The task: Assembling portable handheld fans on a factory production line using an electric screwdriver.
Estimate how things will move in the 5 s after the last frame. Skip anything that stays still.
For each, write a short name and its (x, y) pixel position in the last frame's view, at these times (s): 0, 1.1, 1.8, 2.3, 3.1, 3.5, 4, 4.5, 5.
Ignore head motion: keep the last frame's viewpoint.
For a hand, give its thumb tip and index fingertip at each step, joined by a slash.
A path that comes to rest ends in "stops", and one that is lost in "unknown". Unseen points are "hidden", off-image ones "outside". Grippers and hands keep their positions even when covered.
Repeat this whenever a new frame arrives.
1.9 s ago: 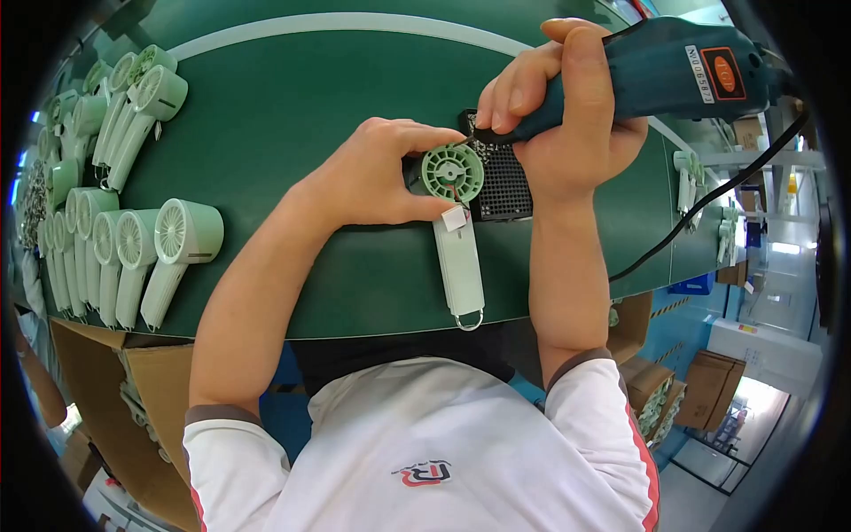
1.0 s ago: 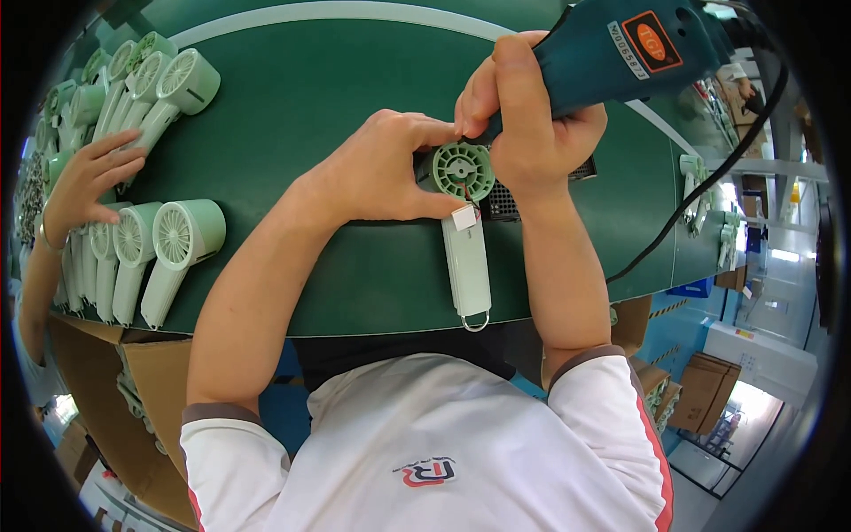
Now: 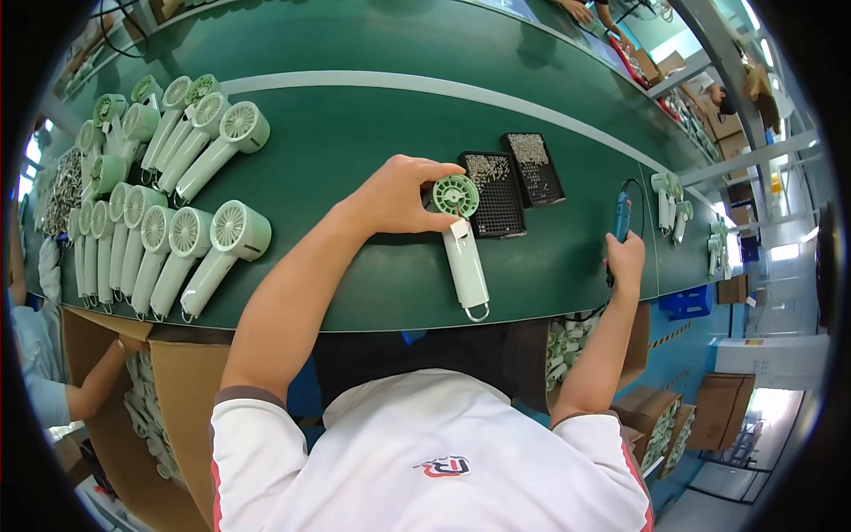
mint green handheld fan: (460, 239) (495, 196) (499, 198) (498, 194) (493, 198) (483, 192) (481, 207) (666, 193) (663, 190)
left hand: (452, 224)/(462, 172) (451, 213)/(443, 139) (446, 218)/(450, 140) (452, 208)/(449, 140) (442, 205)/(442, 136) (443, 207)/(436, 134) (441, 229)/(429, 133) (434, 219)/(456, 174) (364, 301)/(371, 280)
right hand: (606, 233)/(614, 239) (537, 238)/(554, 207) (553, 234)/(558, 208) (561, 219)/(552, 208) (528, 241)/(546, 211) (520, 236)/(538, 208) (485, 258)/(500, 224) (646, 200)/(654, 213) (652, 194)/(666, 206)

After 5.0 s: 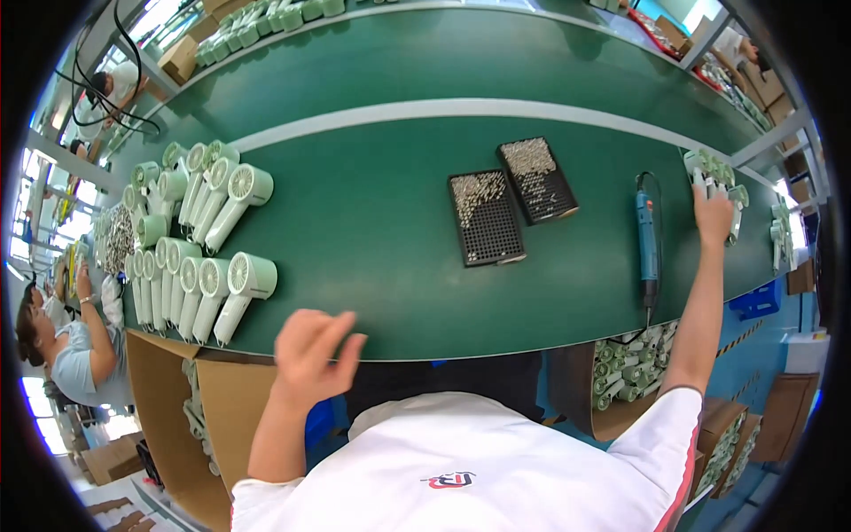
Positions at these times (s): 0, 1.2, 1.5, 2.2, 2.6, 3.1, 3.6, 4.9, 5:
black perforated screw tray: (485, 217) (462, 240) (457, 247) stops
left hand: (353, 335)/(350, 318) (387, 327)/(383, 304) (386, 327)/(384, 304) (396, 319)/(390, 298) (380, 320)/(373, 304) (379, 330)/(370, 311) (382, 329)/(375, 311) (336, 342)/(339, 278) (326, 338)/(331, 271)
right hand: (697, 182)/(715, 195) (462, 281)/(503, 227) (466, 282)/(504, 225) (443, 289)/(492, 247) outside unknown

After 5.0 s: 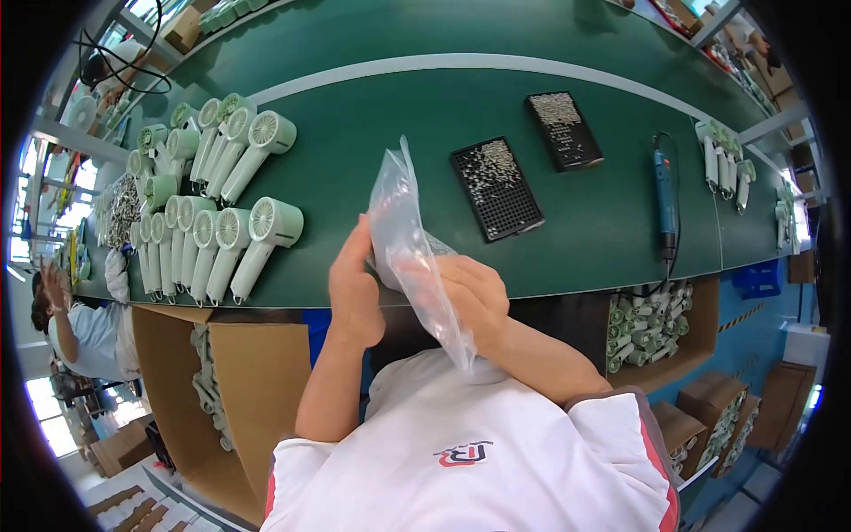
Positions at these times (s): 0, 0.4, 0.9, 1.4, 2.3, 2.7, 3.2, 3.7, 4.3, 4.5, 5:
clear plastic bag of screws: (416, 258) (414, 288) (405, 279) (384, 297) (382, 286) (380, 282) (380, 279) (379, 276) (376, 287) (381, 279) (379, 275)
left hand: (368, 273)/(368, 208) (385, 250)/(363, 209) (370, 249)/(357, 236) (328, 248)/(341, 226) (312, 294)/(310, 277) (310, 275)/(317, 269) (292, 274)/(311, 260) (295, 265)/(308, 261) (315, 261)/(320, 257) (307, 258)/(313, 252) (295, 252)/(307, 247)
right hand: (425, 296)/(425, 276) (413, 325)/(404, 302) (401, 329)/(397, 310) (381, 282)/(379, 246) (409, 339)/(394, 323) (398, 338)/(383, 327) (397, 337)/(385, 326) (392, 331)/(378, 318) (347, 240)/(341, 216) (350, 275)/(343, 228) (409, 288)/(393, 285)

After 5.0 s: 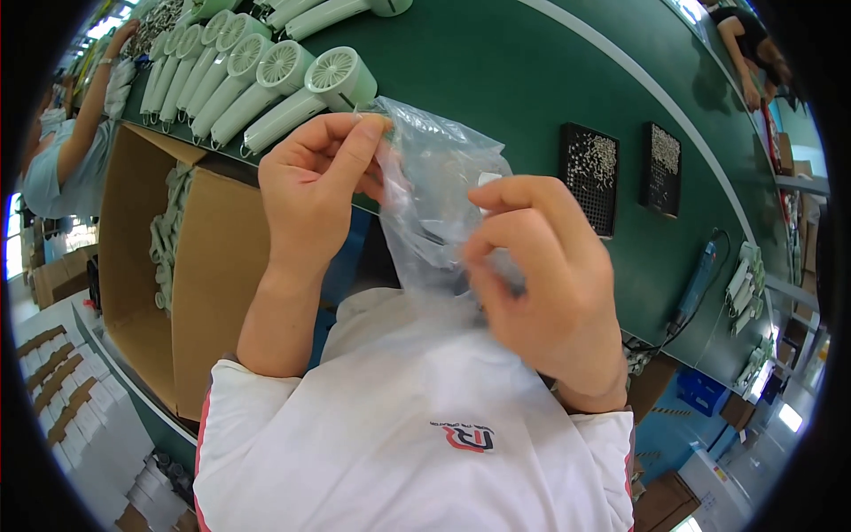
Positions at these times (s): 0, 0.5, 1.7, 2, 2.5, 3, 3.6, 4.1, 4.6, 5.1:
clear plastic bag of screws: (441, 199) (434, 215) (499, 151) (484, 150) (475, 152) stops
left hand: (370, 124)/(384, 126) (386, 182)/(390, 140) (527, 293)/(549, 275) (551, 286)/(577, 259) (552, 229)/(560, 209) (539, 274)/(554, 261) (558, 280)/(571, 263) (565, 245)/(578, 242) (534, 223)/(556, 214) (516, 207)/(563, 215)
right hand: (494, 240)/(495, 232) (490, 242)/(498, 228) (584, 258)/(596, 239) (581, 271)/(589, 256) (609, 207)/(608, 198) (619, 267)/(623, 255) (598, 265)/(606, 261) (602, 239)/(609, 225) (585, 192)/(592, 192) (576, 266)/(587, 258)

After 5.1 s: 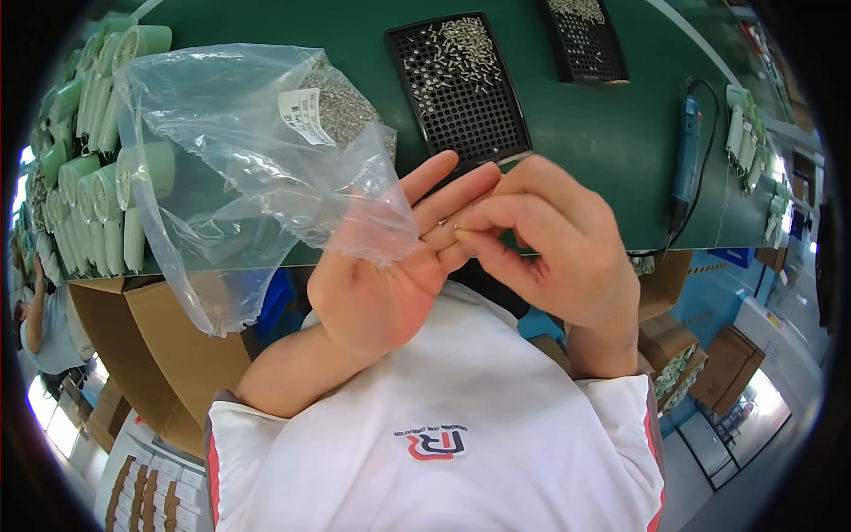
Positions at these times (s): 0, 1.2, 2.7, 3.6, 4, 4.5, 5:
left hand: (351, 193)/(444, 154) (460, 263)/(490, 174) (469, 277)/(499, 180) (464, 257)/(487, 168) (470, 226)/(492, 142) (478, 156)/(472, 81) (270, 262)/(248, 238)
right hand: (482, 223)/(487, 211) (501, 283)/(524, 276) (500, 284)/(500, 278) (495, 280)/(497, 272) (507, 276)/(514, 272) (557, 243)/(569, 240) (374, 254)/(353, 247)

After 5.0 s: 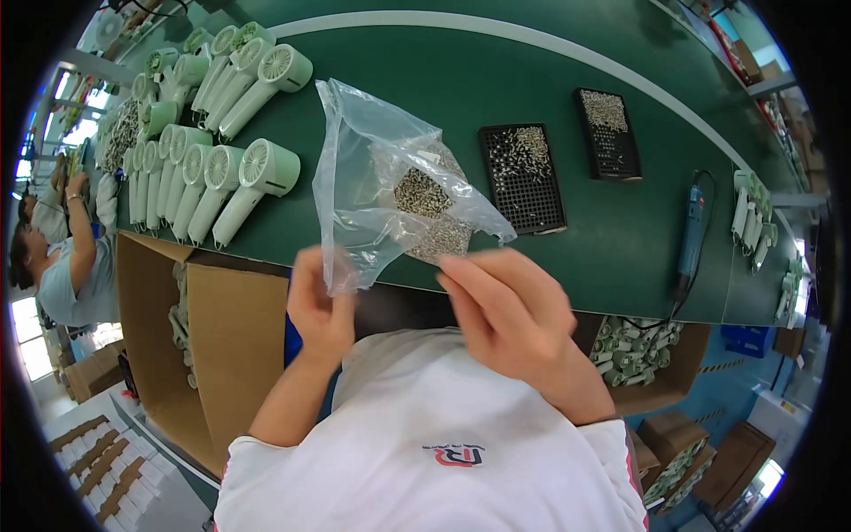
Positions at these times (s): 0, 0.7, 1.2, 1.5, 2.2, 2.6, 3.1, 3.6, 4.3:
clear plastic bag of screws: (396, 189) (405, 195) (394, 219) (426, 204) (455, 176) (465, 170) (464, 175) (479, 176) (465, 176)
left hand: (352, 278)/(342, 252) (387, 216)/(424, 125) (401, 234)/(415, 179) (393, 226)/(378, 199) (413, 226)/(383, 196) (435, 221)/(426, 173) (438, 223)/(433, 176) (454, 211)/(445, 167) (437, 224)/(436, 180)
right hand: (453, 270)/(450, 254) (410, 277)/(471, 226) (430, 263)/(462, 216) (450, 264)/(465, 235) (479, 247)/(482, 224) (480, 241)/(484, 220) (493, 225)/(495, 214) (507, 213)/(502, 235) (497, 217)/(498, 218)

